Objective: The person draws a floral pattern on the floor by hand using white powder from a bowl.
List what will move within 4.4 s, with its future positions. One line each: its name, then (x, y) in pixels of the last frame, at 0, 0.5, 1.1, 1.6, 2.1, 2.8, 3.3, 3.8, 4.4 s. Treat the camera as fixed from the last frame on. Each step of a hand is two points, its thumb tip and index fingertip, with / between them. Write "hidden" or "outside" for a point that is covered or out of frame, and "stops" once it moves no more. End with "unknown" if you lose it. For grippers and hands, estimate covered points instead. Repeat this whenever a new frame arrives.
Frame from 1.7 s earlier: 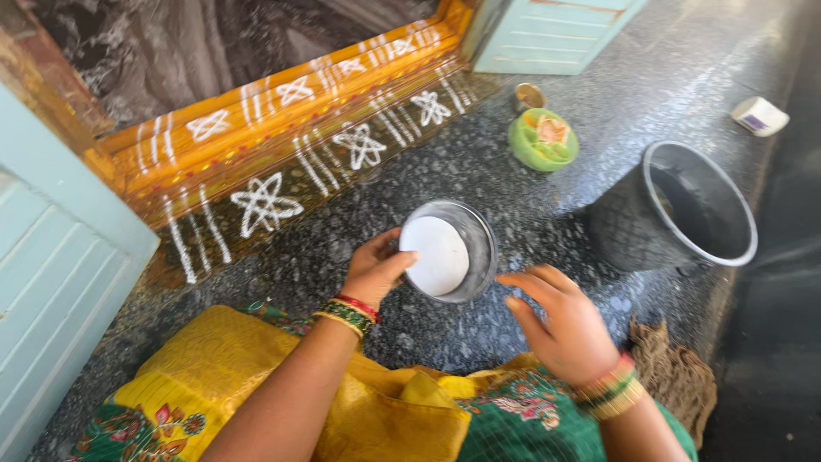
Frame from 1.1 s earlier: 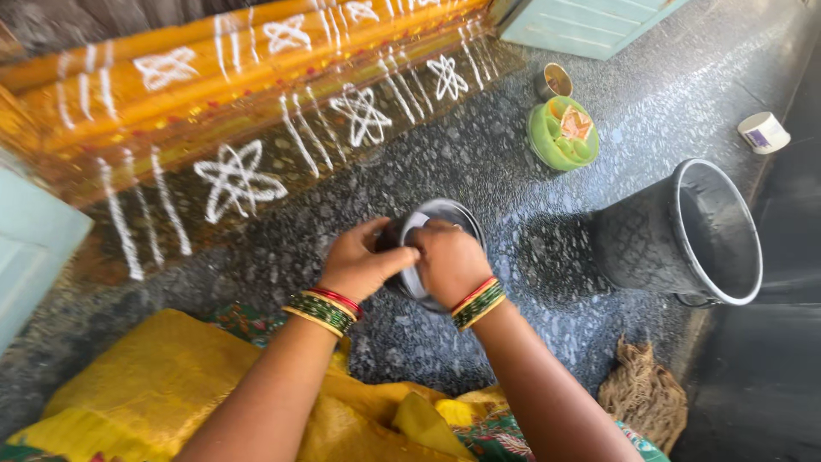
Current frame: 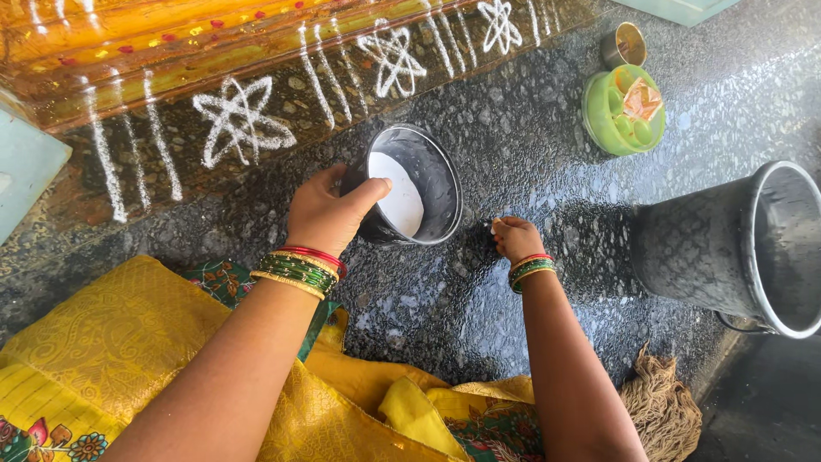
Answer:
black bowl of white powder: (404, 186) (409, 191) (418, 206) (424, 230) (412, 211) (413, 215) stops
left hand: (382, 185)/(374, 186) (386, 188)/(376, 185) (398, 202)/(389, 193) (414, 228)/(398, 208) (399, 210)/(387, 203) stops
right hand: (494, 220)/(493, 231) (523, 210)/(524, 219) (489, 200)/(483, 199) (414, 220)/(402, 206) (505, 246)/(503, 252) (511, 255)/(507, 263) (534, 244)/(531, 254) (527, 215)/(531, 227) (486, 200)/(491, 208)

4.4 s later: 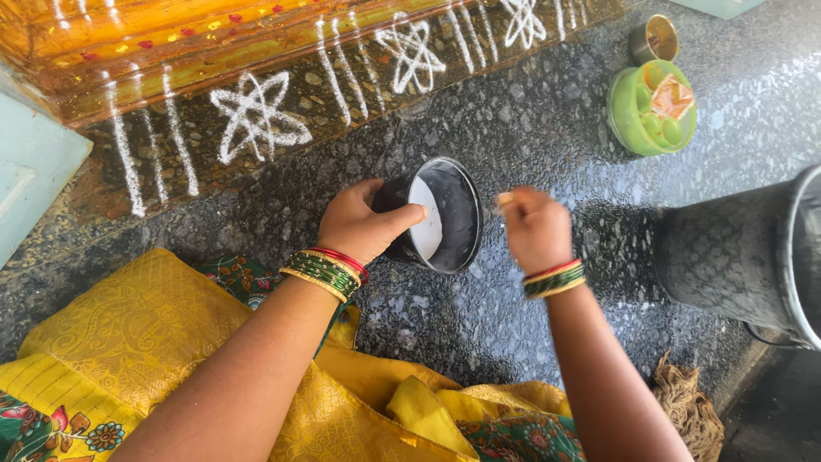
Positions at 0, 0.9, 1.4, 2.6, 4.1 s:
black bowl of white powder: (432, 216) (431, 223) (434, 223) (434, 225) (437, 237)
left hand: (419, 213)/(406, 205) (419, 220)/(400, 202) (422, 221)/(402, 203) (421, 222)/(403, 205) (424, 233)/(408, 217)
right hand: (503, 200)/(507, 207) (517, 218)/(521, 216) (514, 217)/(518, 220) (551, 244)/(553, 256) (547, 228)/(546, 230)

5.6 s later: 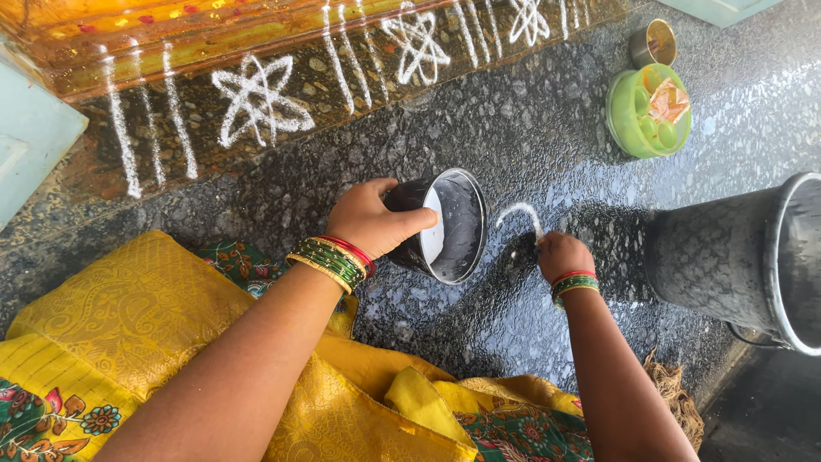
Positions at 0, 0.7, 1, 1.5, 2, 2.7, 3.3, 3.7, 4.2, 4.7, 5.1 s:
left hand: (430, 220)/(411, 206) (434, 221)/(416, 205) (439, 232)/(422, 218) (429, 214)/(405, 198) (431, 217)/(406, 198) (431, 218)/(397, 187) (431, 219)/(399, 190) (431, 218)/(405, 202) (435, 229)/(415, 218) (431, 224)/(407, 208) (434, 223)/(403, 198)
right hand: (546, 239)/(541, 244) (522, 225)/(530, 241) (436, 236)/(435, 220) (497, 203)/(495, 206) (509, 220)/(508, 228) (528, 244)/(533, 259) (508, 209)/(512, 217) (483, 212)/(474, 206) (435, 228)/(424, 215) (514, 209)/(519, 205) (518, 203)/(520, 209)

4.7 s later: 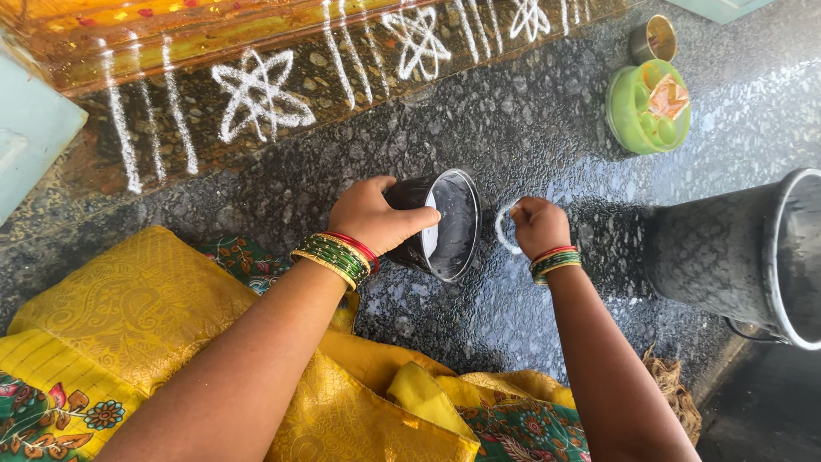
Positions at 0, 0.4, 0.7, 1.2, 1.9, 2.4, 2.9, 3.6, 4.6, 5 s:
black bowl of white powder: (434, 226) (439, 226) (439, 226) (438, 222) (444, 255) (439, 217) (436, 225) stops
left hand: (431, 221)/(406, 206) (434, 221)/(403, 196) (433, 221)/(403, 196) (431, 218)/(406, 200) (444, 242)/(421, 216) (434, 210)/(415, 202) (432, 217)/(405, 200) (436, 220)/(404, 196) (438, 220)/(406, 198) (436, 220)/(413, 206)
right hand: (513, 208)/(517, 204) (517, 202)/(518, 208) (540, 209)/(545, 219) (538, 235)/(543, 250) (437, 249)/(441, 240) (499, 217)/(497, 213) (510, 222)/(510, 224) (537, 240)/(539, 251) (521, 190)/(528, 210) (506, 206)/(501, 208)

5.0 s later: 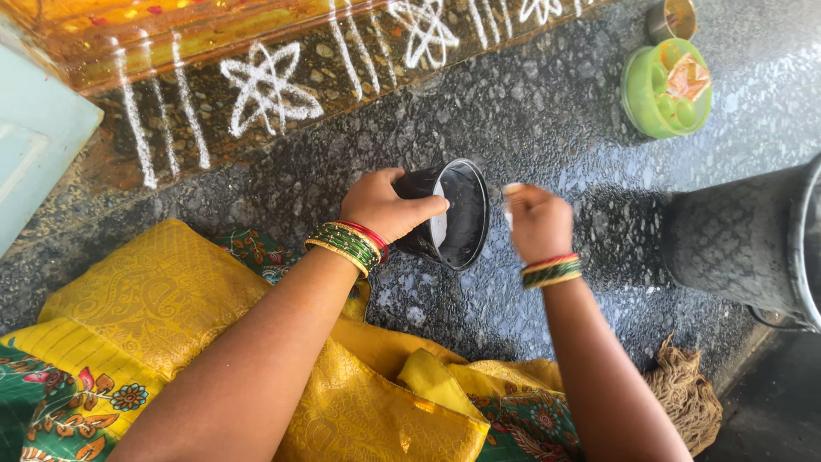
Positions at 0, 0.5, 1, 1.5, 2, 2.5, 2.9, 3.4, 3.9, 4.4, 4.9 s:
black bowl of white powder: (444, 214) (444, 237) (437, 215) (436, 211) (435, 207) (437, 212) (438, 212) (437, 235) (437, 228) (431, 203) (433, 204)
left hand: (440, 206)/(417, 193) (447, 229)/(426, 213) (436, 210)/(412, 202) (437, 205)/(412, 196) (436, 201)/(411, 192) (436, 205)/(405, 187) (437, 207)/(414, 196) (442, 223)/(418, 217) (435, 217)/(413, 213) (429, 197)/(409, 192) (431, 198)/(412, 194)
right hand: (512, 191)/(507, 194) (432, 225)/(420, 204) (534, 190)/(531, 191) (541, 194)/(540, 198) (528, 184)/(527, 189) (512, 166)/(512, 177) (526, 193)/(527, 202) (432, 236)/(430, 227) (482, 226)/(483, 224) (488, 250)/(492, 255) (517, 233)/(519, 242)

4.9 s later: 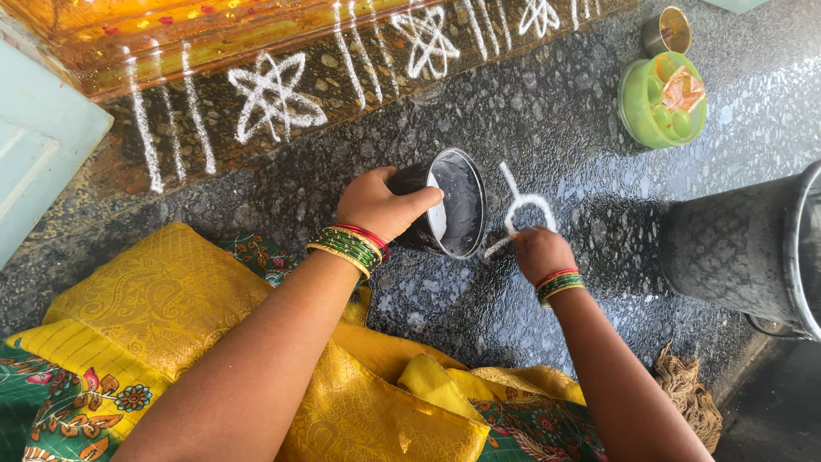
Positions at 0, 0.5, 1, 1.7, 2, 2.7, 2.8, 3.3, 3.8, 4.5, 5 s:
black bowl of white powder: (439, 203) (440, 204) (453, 226) (433, 218) (438, 218) (441, 218) (442, 222) (458, 233) (446, 216) stops
left hand: (437, 196)/(417, 193) (438, 197)/(420, 192) (452, 218)/(431, 214) (431, 207)/(409, 207) (435, 208)/(412, 210) (440, 210)/(417, 208) (441, 212)/(417, 211) (453, 221)/(440, 209) (438, 207)/(423, 198) (441, 211)/(412, 187) (439, 209)/(407, 184)
right hand: (519, 234)/(520, 244) (507, 229)/(514, 242) (454, 237)/(459, 234) (544, 247)/(545, 254) (551, 256)/(550, 268) (558, 218)/(562, 229) (548, 210)/(550, 222) (445, 230)/(457, 227) (533, 193)/(535, 192) (582, 189)/(579, 192) (560, 199)/(564, 206)

